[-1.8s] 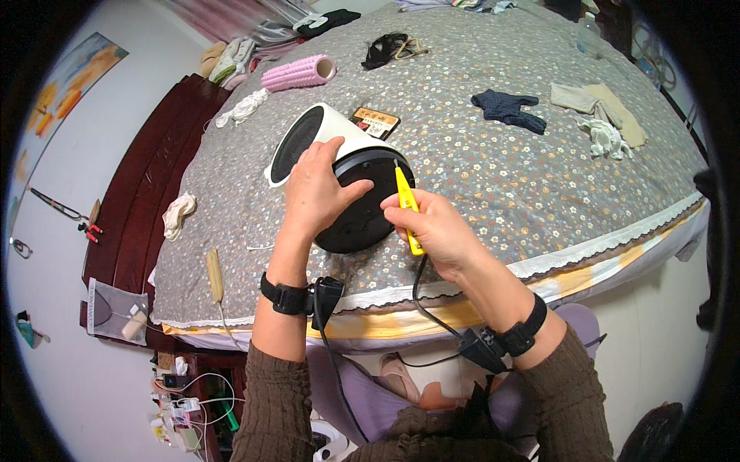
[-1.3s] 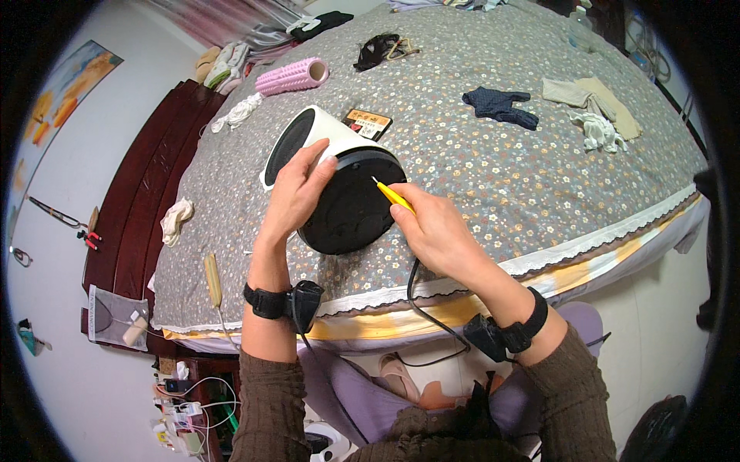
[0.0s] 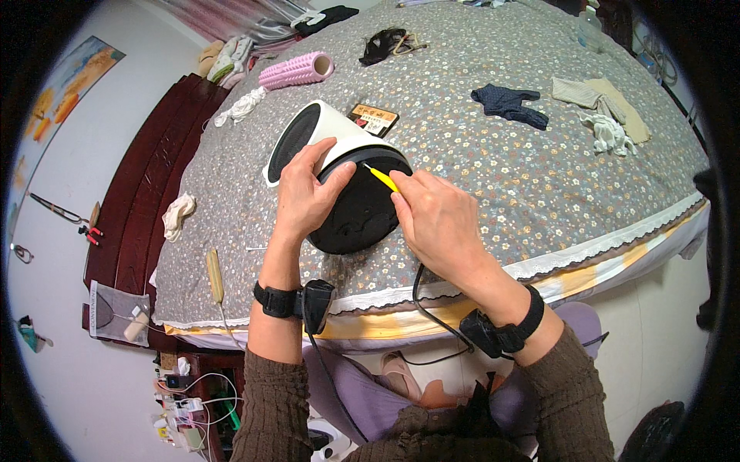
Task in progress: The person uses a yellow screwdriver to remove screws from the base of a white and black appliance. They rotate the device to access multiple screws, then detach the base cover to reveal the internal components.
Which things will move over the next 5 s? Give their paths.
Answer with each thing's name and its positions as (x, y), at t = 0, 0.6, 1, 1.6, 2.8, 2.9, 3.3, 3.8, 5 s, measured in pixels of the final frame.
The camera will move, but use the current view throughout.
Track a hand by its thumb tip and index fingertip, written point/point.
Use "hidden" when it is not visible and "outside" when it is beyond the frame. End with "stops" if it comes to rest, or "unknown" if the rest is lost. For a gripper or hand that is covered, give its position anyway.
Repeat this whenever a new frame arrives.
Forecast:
white and black fan heater: (342, 173) (341, 174) (341, 173) (339, 174) (329, 185) (319, 191) (272, 219) (254, 217) (277, 191)
slim yellow tester screwdriver: (388, 181) (389, 182) (385, 181) (402, 198) (446, 164) (425, 162) (300, 129) (250, 150) (441, 101)
left hand: (351, 167)/(332, 145) (351, 168)/(332, 146) (351, 169)/(331, 146) (350, 174)/(328, 149) (294, 181)/(279, 159) (267, 192)/(255, 172) (213, 245)/(216, 228) (208, 235)/(213, 220) (224, 219)/(226, 207)
right hand: (397, 197)/(398, 179) (395, 196)/(398, 184) (392, 191)/(395, 186) (398, 174)/(392, 171) (416, 168)/(416, 165) (402, 171)/(400, 165) (283, 146)/(291, 141) (240, 176)/(250, 160) (432, 109)/(441, 118)

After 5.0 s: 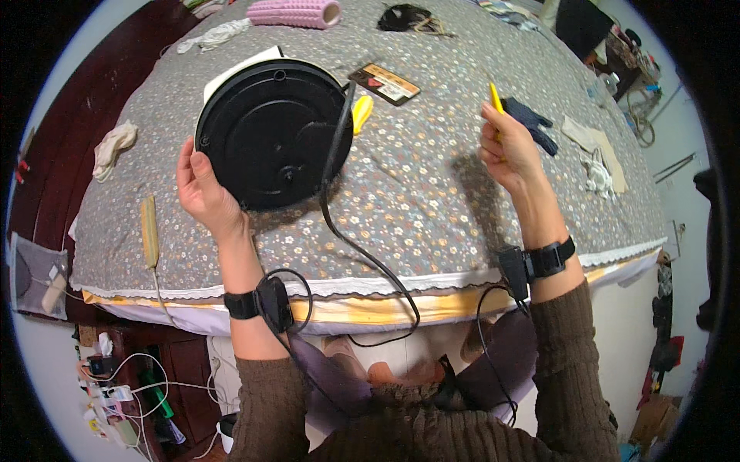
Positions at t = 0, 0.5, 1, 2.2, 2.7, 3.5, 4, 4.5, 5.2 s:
white and black fan heater: (273, 131) (284, 107) (280, 116) (295, 112) (321, 72) (436, 49) (455, 42) (450, 101) (486, 108)
slim yellow tester screwdriver: (496, 100) (542, 184) (404, 103) hidden (412, 44) (490, 84) (518, 68) (533, 105) (548, 159)
left hand: (194, 153)/(195, 137) (218, 112)/(215, 100) (259, 158)/(236, 141) (230, 144)/(251, 135) (274, 159)/(264, 102) (331, 126)/(287, 104) (328, 126)/(309, 113) (408, 158)/(377, 109) (442, 116)/(419, 102)
right hand: (484, 103)/(487, 115) (529, 184)/(526, 188) (389, 119)/(384, 112) (336, 103)/(342, 115) (391, 42)/(369, 49) (453, 77)/(459, 66) (480, 56)/(490, 50) (503, 90)/(481, 87) (534, 141)/(526, 129)

